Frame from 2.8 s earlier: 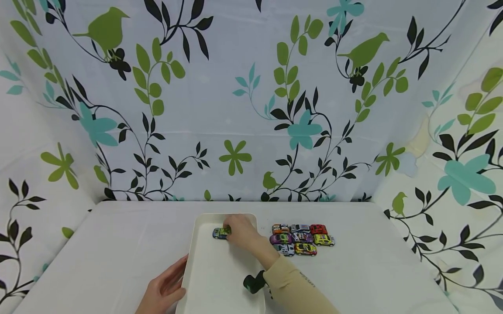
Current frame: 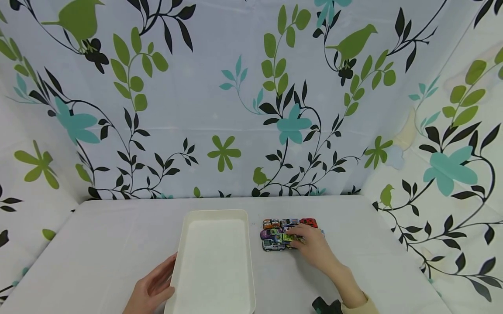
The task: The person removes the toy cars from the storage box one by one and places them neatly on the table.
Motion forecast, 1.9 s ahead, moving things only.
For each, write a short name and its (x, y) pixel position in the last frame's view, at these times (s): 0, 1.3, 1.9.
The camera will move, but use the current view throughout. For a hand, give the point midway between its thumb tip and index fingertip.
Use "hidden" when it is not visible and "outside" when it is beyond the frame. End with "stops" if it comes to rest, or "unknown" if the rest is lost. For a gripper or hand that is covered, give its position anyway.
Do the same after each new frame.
green and blue toy car: (288, 238) (320, 242) (318, 244)
right hand: (284, 238) (319, 240) (318, 242)

